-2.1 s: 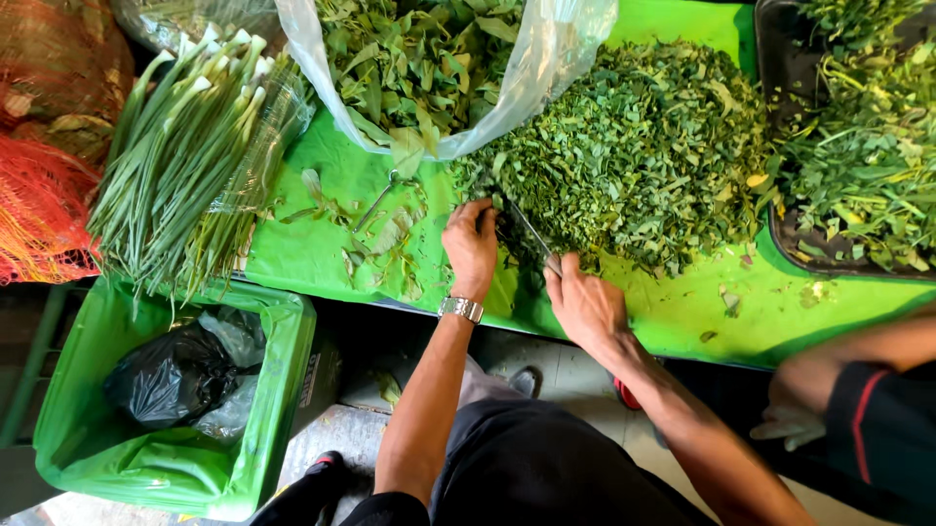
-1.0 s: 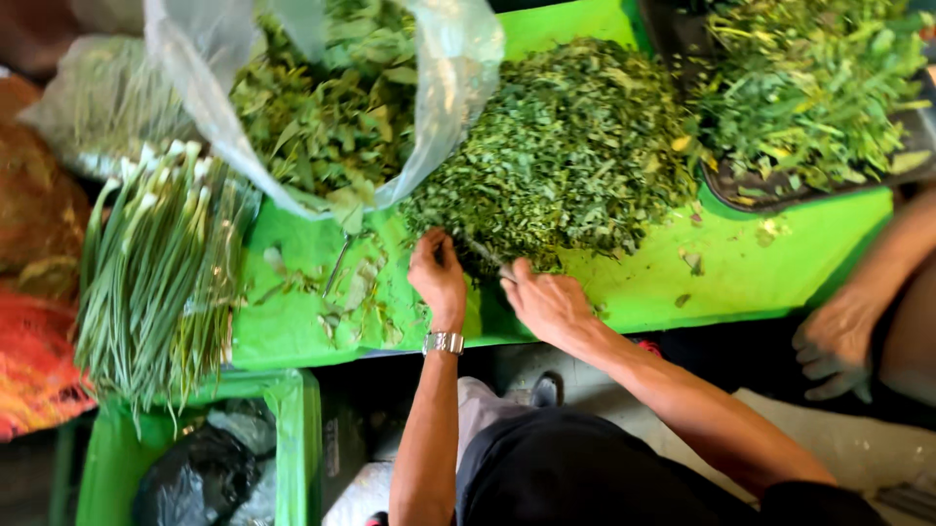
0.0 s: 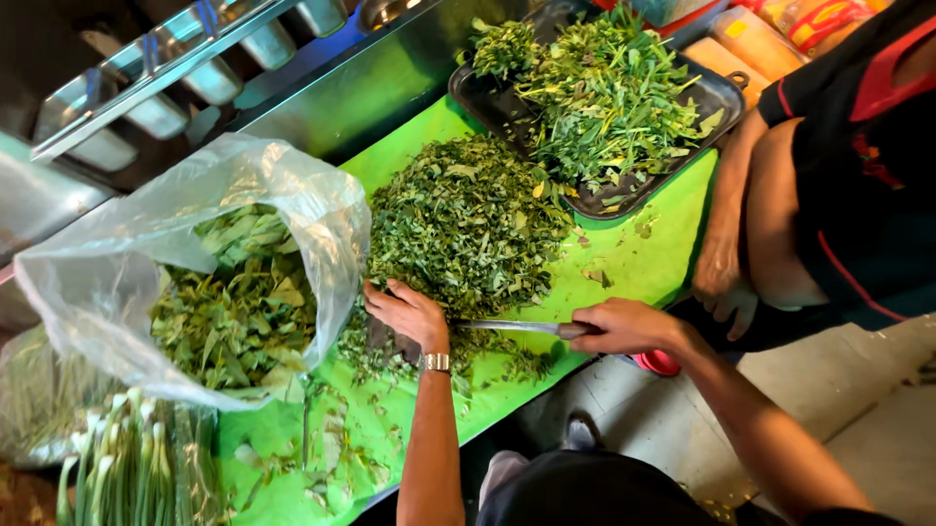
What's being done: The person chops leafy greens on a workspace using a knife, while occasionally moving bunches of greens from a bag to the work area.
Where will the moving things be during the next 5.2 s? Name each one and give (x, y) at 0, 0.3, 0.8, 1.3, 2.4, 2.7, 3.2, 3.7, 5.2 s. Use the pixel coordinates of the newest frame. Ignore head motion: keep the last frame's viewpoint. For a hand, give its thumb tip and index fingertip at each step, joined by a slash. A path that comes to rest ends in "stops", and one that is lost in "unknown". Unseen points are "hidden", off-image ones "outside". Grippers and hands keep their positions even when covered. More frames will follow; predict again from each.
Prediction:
knife with brown handle: (534, 327) (537, 295) (473, 190) (448, 173) (616, 169) (635, 154) (624, 184) (529, 319) (526, 225)
pile of chopped greens: (465, 231) (465, 227) (466, 221) (470, 202) (481, 199) (481, 199) (481, 199) (481, 199) (471, 204)
left hand: (389, 280)/(365, 280) (394, 237)/(367, 239) (400, 205)/(379, 199) (401, 204)/(379, 190) (582, 153)/(581, 151) (615, 102)/(613, 98) (489, 251)/(450, 244) (505, 337)/(470, 336) (499, 284)/(471, 253)
right hand: (574, 349)/(576, 337) (576, 326)/(585, 323) (488, 217)/(500, 205) (476, 199)/(485, 184) (640, 206)/(644, 211) (650, 193)/(651, 194) (642, 232)/(645, 230) (561, 356)/(554, 356) (542, 281)/(539, 276)

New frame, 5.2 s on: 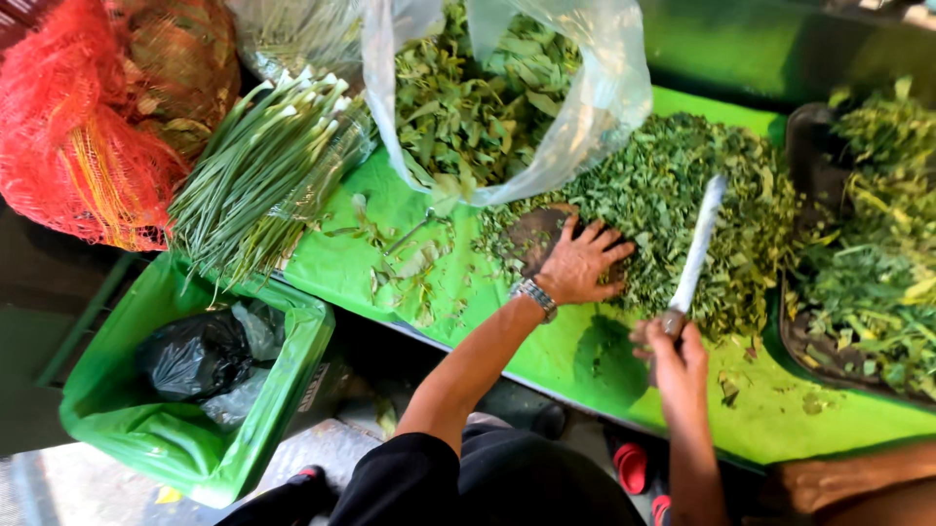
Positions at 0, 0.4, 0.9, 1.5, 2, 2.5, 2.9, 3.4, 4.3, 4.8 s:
knife with brown handle: (690, 275) (671, 277) (655, 295) (647, 288) (645, 293) (632, 288) (621, 285) stops
clear plastic bag of leafy greens: (497, 91) (497, 91) (497, 91) (497, 91) (497, 91) (479, 87) (505, 103) outside (367, 49) (367, 49)
bunch of leafy greens with stems: hidden hidden (477, 99) (480, 90) outside (336, 28) outside outside (47, 23) (130, 324)
pile of chopped greens: (680, 212) (680, 210) (633, 192) stops
left hand: (620, 289)/(630, 244) (612, 269)/(622, 233) (437, 98)/(452, 65) (418, 88)/(453, 77) outside (348, 58)/(326, 41) (433, 36)/(424, 30) outside (66, 59)/(112, 31) (213, 336)/(249, 304)
right hand: (655, 326)/(656, 320) (632, 336)/(632, 331) (620, 318)/(645, 297) (610, 320)/(639, 302) (594, 313)/(635, 286) (515, 113)/(601, 50) (524, 38)/(534, 36) outside (341, 96)/(341, 53) (173, 343)/(161, 271)

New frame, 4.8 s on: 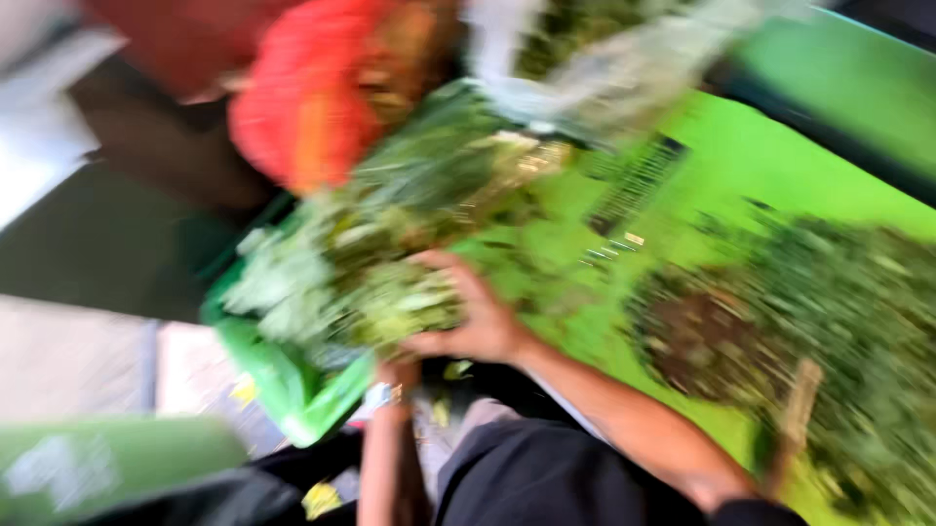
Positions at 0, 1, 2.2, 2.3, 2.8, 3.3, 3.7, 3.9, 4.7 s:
knife with brown handle: (794, 421) (794, 421) (794, 421) (794, 421) (786, 461) (753, 450) outside outside hidden
bunch of leafy greens with stems: (351, 285) (408, 368) (291, 330) (309, 316) (422, 246) (661, 176) outside outside outside
left hand: (396, 307)/(427, 283) (405, 423)/(396, 306) (315, 250)/(321, 242) (326, 253)/(331, 244) (438, 214)/(434, 194) (684, 202)/(690, 139) outside outside outside
right hand: (412, 346)/(414, 263) (414, 389)/(403, 329) (644, 519)/(663, 512) outside outside outside outside outside outside

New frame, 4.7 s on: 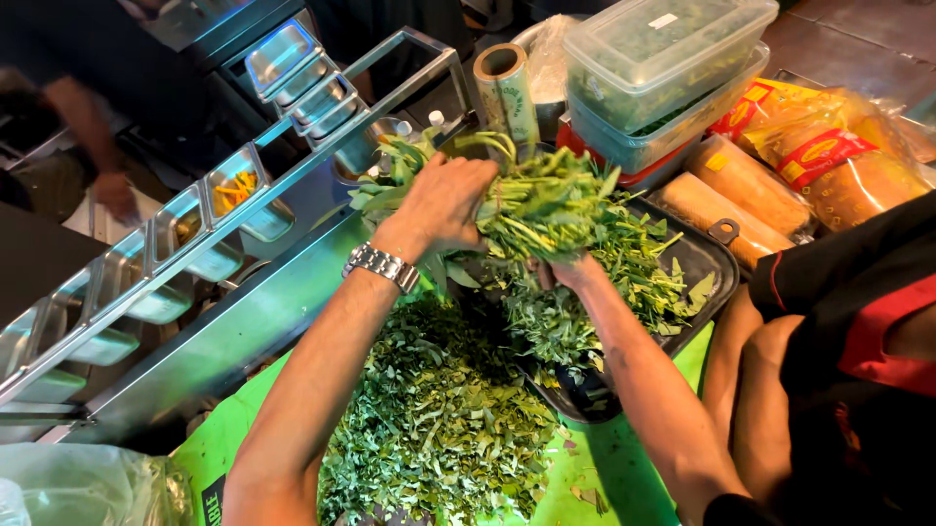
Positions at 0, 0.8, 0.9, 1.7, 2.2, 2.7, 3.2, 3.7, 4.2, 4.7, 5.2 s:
knife with brown handle: hidden hidden hidden (525, 281) (524, 263) (521, 253) (532, 280) (522, 288) (525, 317) (527, 330) (521, 325)
bunch of leafy greens with stems: (490, 205) (473, 227) (469, 227) (469, 225) (483, 218) (489, 208) (488, 232) (474, 234) (467, 233) stops
left hand: (481, 247)/(489, 186) (461, 272)/(496, 199) (459, 272)/(493, 199) (465, 269)/(482, 192) (494, 263)/(484, 180) (506, 250)/(483, 186) (491, 261)/(470, 219) (485, 258)/(477, 215) (482, 256)/(487, 216) (483, 248)/(491, 209) (497, 220)/(494, 210)
right hand: (532, 221)/(521, 229) (541, 204)/(521, 210) (544, 204)/(522, 210) (504, 263)/(498, 263) (534, 238)/(528, 230) (518, 246)/(513, 233) (527, 248)/(525, 258) (510, 280)/(505, 286) (525, 263)/(519, 290) (524, 263)/(527, 298) (524, 262)/(516, 303)

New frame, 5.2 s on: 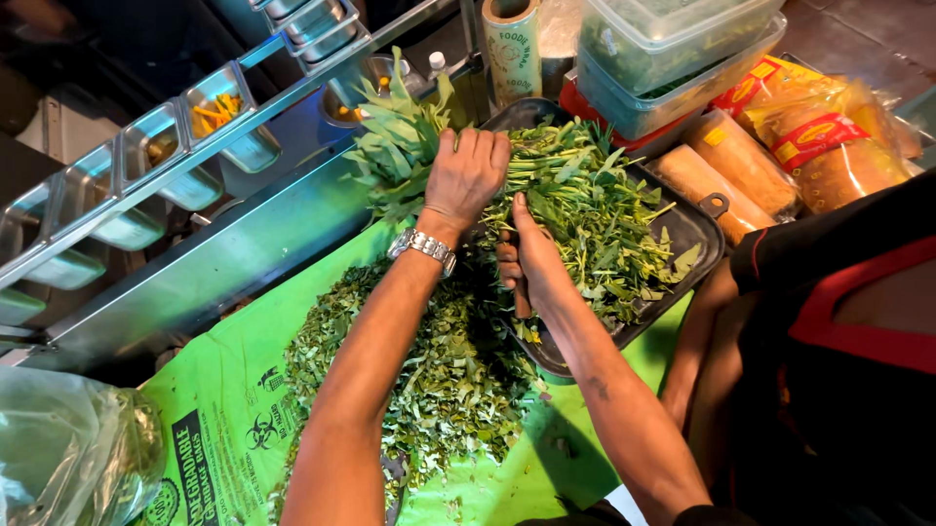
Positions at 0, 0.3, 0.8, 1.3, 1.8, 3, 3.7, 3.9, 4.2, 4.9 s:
knife with brown handle: (516, 248) (524, 238) (517, 244) (517, 239) (524, 224) (491, 88) (481, 104) (507, 69) (528, 66) (517, 77)
bunch of leafy greens with stems: (461, 164) (463, 168) (452, 166) (450, 163) (423, 158) (396, 179) (390, 170) (400, 174) (401, 170) (410, 183)
left hand: (496, 153)/(494, 142) (493, 161)/(491, 144) (490, 163)/(488, 145) (487, 164)/(487, 151) (490, 168)/(488, 152) (459, 168)/(441, 138) (456, 170)/(454, 137) (454, 181)/(454, 139) (452, 170)/(452, 126) (467, 189)/(468, 141)
right hand: (521, 197)/(510, 240) (524, 178)/(513, 222) (518, 181)/(510, 221) (522, 172)/(507, 216) (524, 157)/(509, 207) (474, 163)/(493, 142) (491, 164)/(502, 157) (503, 147)/(501, 134) (505, 141)/(512, 141) (509, 141)/(531, 136)

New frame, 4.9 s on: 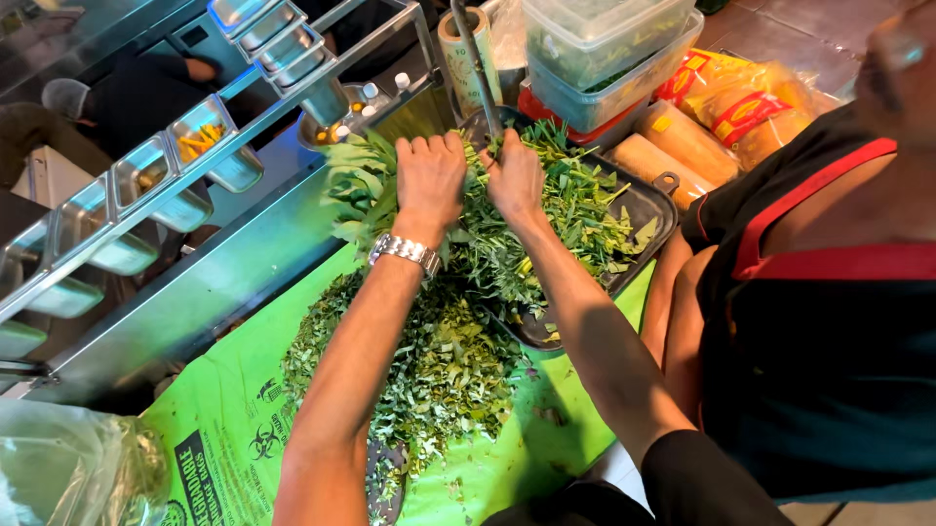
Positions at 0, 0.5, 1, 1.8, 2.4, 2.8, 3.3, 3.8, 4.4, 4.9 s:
knife with brown handle: (486, 95) (528, 105) (489, 127) (479, 312) (518, 404) stops
bunch of leafy greens with stems: (395, 190) (399, 188) (330, 176) (188, 318) (308, 353) (469, 273) (562, 278) (563, 286) stops
left hand: (446, 195)/(446, 151) (441, 191)/(438, 141) (313, 138)/(259, 104) (201, 321)/(195, 288) (285, 342)/(262, 297) (476, 265)/(439, 195) (536, 228)/(530, 201) (553, 255)/(532, 221) (538, 257)/(521, 228) (540, 248)/(531, 231)
right hand: (481, 152)/(501, 148) (529, 146)/(545, 144) (481, 188)/(512, 141) (493, 349)/(500, 309) (402, 351)/(407, 283) (479, 262)/(497, 204) (557, 239)/(578, 199) (575, 241)/(575, 216) (591, 241)/(576, 228) (573, 242)/(562, 246)

